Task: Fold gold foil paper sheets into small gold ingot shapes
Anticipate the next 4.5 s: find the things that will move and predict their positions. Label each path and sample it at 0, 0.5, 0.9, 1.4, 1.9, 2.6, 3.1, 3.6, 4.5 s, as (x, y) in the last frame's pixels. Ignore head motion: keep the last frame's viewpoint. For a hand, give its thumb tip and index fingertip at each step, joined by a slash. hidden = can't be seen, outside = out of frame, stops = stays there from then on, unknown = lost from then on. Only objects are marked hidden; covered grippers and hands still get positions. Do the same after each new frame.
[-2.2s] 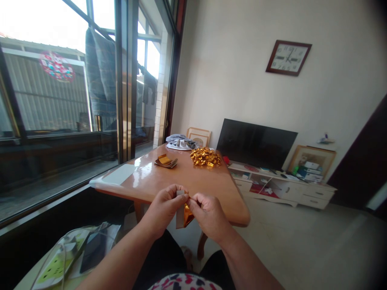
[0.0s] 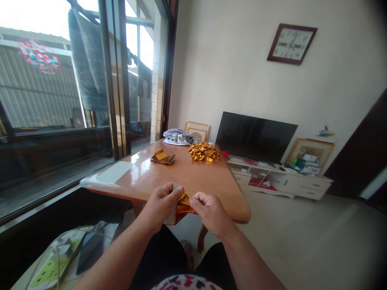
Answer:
gold foil paper sheet: (181, 208) (187, 197) (190, 183) (186, 187) (187, 186) (182, 194) (177, 199) (176, 199) (178, 201)
left hand: (186, 189)/(183, 196) (187, 181)/(191, 190) (188, 197)/(193, 191) (182, 189)/(186, 196) (182, 188)/(184, 196) (179, 193)/(183, 196) (181, 198)/(182, 196) (179, 199)/(180, 198) (176, 196)/(176, 199)
right hand: (191, 200)/(193, 210) (196, 194)/(196, 201) (201, 186)/(198, 190) (191, 190)/(190, 197) (192, 189)/(189, 196) (194, 193)/(195, 183) (192, 200)/(188, 198) (188, 202)/(187, 198) (189, 203)/(190, 203)

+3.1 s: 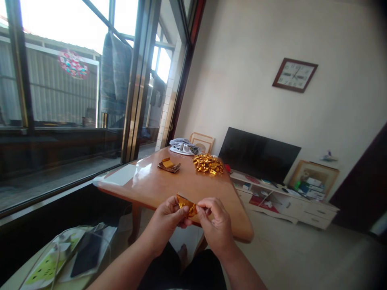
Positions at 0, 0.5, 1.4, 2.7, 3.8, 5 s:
gold foil paper sheet: (187, 207) (186, 207) (189, 209) (192, 207) (193, 212) (197, 218)
left hand: (192, 206)/(191, 205) (191, 207)/(190, 206) (188, 204)/(187, 206) (184, 197)/(181, 207) (199, 209)/(197, 216) (197, 209)/(196, 215)

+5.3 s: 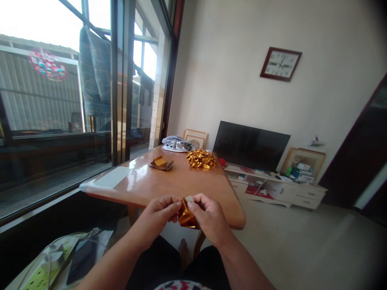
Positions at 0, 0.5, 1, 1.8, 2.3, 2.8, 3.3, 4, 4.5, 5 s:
gold foil paper sheet: (187, 213) (187, 218) (187, 218) (184, 221) (185, 217) (181, 216) (181, 209) (184, 209) (185, 198) (180, 199)
left hand: (184, 203)/(185, 211) (185, 205)/(184, 215) (184, 204)/(182, 214) (180, 207)/(181, 208) (178, 202)/(181, 206) (176, 198)/(176, 206) (178, 199)/(178, 206) (180, 197)/(179, 205) (177, 194)/(176, 197) (180, 198)/(176, 196)
right hand: (190, 203)/(189, 207) (189, 205)/(189, 210) (190, 203)/(189, 210) (184, 214)/(183, 218) (186, 211)/(182, 215) (180, 209)/(180, 215) (188, 196)/(183, 207) (193, 200)/(188, 213) (191, 204)/(190, 195) (195, 208)/(187, 199)

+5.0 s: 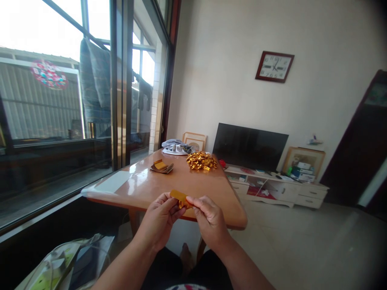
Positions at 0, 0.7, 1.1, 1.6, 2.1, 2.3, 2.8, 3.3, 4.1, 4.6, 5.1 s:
gold foil paper sheet: (181, 200) (183, 200) (182, 199) (184, 203) (190, 211) (190, 213) (193, 219) (194, 221) (196, 219) (196, 220) (195, 225)
left hand: (181, 199)/(177, 198) (177, 196)/(174, 196) (177, 194)/(176, 196) (186, 203)/(187, 206) (191, 208)/(188, 208) (190, 207)/(187, 208) (190, 206)/(189, 212) (189, 207)/(189, 214) (192, 206)/(191, 210) (194, 207)/(193, 207) (197, 211)/(196, 213)
right hand: (196, 209)/(188, 200) (200, 203)/(195, 193) (198, 202)/(193, 208) (192, 207)/(190, 200) (194, 206)/(192, 208) (193, 207)/(191, 209) (195, 209)/(192, 210) (196, 211)/(195, 212) (197, 207)/(196, 209) stops

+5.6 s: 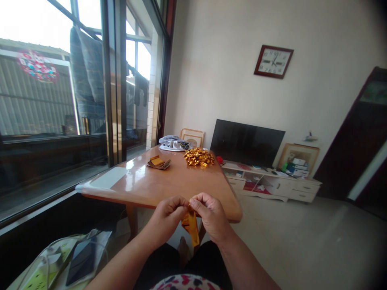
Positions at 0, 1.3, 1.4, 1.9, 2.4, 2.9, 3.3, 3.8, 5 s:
gold foil paper sheet: (190, 222) (180, 205) (180, 205) (178, 199) (180, 194) (182, 202) (183, 201) (182, 199) (187, 200)
left hand: (190, 207)/(189, 214) (179, 194)/(178, 204) (176, 193)/(176, 203) (171, 189)/(172, 197) (172, 188)/(174, 194) (178, 195)/(177, 189) (182, 199)/(182, 205) (181, 196)/(184, 200) (186, 204)/(187, 198)
right hand: (192, 201)/(192, 206) (188, 201)/(188, 209) (189, 200)/(189, 208) (192, 197)/(191, 204) (194, 193)/(192, 197) (193, 200)/(193, 207) (193, 201)/(192, 198) (191, 202)/(186, 195) (191, 198)/(190, 201)

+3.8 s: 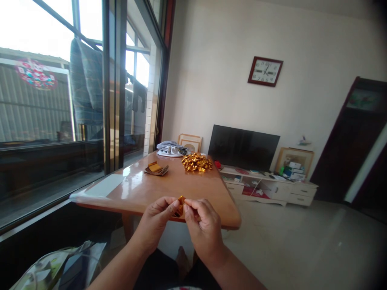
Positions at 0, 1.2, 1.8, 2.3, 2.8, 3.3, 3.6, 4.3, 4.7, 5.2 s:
gold foil paper sheet: (181, 206) (185, 207) (182, 219) (179, 216) (181, 219) (184, 219) (182, 218) (187, 207) (184, 219) (185, 221)
left hand: (180, 204)/(182, 208) (185, 211)/(186, 205) (186, 212)/(186, 216) (182, 207)/(181, 216) (184, 209)/(183, 218) (186, 211)/(185, 219) (185, 211)/(183, 219) (179, 204)/(181, 209) (184, 215)/(182, 219) (183, 211)/(180, 211)
right hand: (189, 210)/(184, 202) (189, 205)/(188, 208) (189, 207)/(188, 213) (194, 201)/(190, 207) (187, 208)/(188, 213) (193, 204)/(193, 212) (192, 204)/(191, 211) (202, 197)/(200, 203) (188, 213)/(186, 214) (187, 212)/(186, 216)

